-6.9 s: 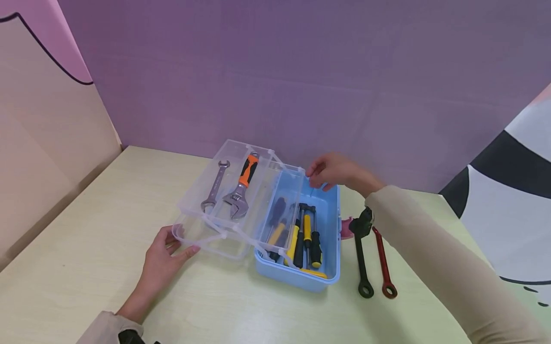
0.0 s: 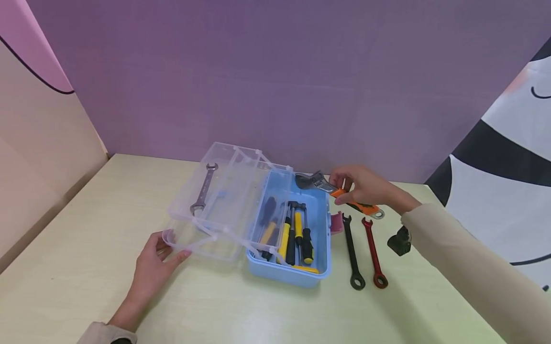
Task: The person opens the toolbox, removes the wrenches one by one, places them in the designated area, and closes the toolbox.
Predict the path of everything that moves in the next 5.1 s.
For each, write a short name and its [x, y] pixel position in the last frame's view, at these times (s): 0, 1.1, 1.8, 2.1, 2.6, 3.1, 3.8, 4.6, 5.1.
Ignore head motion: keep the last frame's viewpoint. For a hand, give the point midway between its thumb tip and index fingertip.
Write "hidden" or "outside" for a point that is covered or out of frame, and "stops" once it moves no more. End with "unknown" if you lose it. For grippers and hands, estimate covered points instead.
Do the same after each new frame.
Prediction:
adjustable wrench with orange and black handle: [337, 194] [373, 221] [390, 238] [394, 244] [401, 250] [403, 252] stops
right hand: [340, 196] [371, 217] [388, 230] [394, 236] [401, 241] [404, 244] [405, 245] stops

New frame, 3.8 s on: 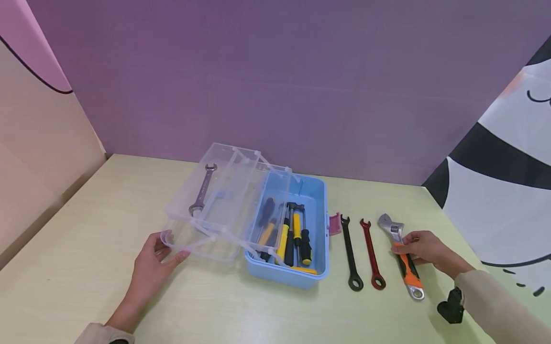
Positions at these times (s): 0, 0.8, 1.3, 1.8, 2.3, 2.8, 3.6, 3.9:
right hand: [403, 246] [404, 250] [404, 250] [408, 241] [402, 230] [386, 220] [343, 193] [327, 185]

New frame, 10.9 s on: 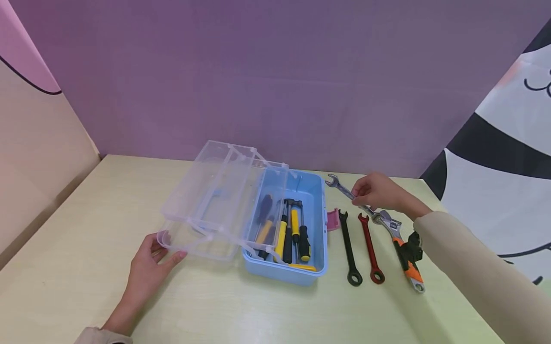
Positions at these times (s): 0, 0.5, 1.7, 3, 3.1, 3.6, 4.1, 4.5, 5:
silver open-end wrench: [353, 197] [376, 211] [419, 235] [424, 246] stops
right hand: [361, 201] [379, 213] [420, 233] [425, 244] [425, 245] [428, 239] [422, 223] [403, 219] [377, 217]

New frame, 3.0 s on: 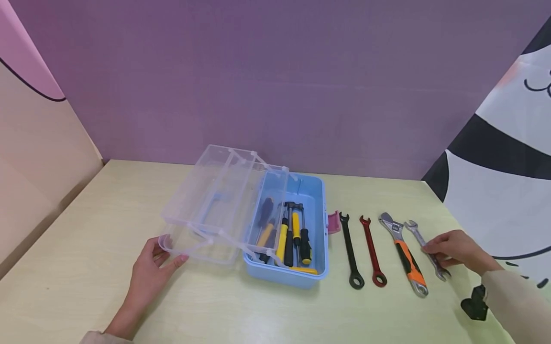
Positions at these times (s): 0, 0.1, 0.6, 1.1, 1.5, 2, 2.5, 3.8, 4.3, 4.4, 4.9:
right hand: [428, 246] [428, 247] [431, 242] [424, 225] [405, 221] [378, 219] [356, 218] [337, 214] stops

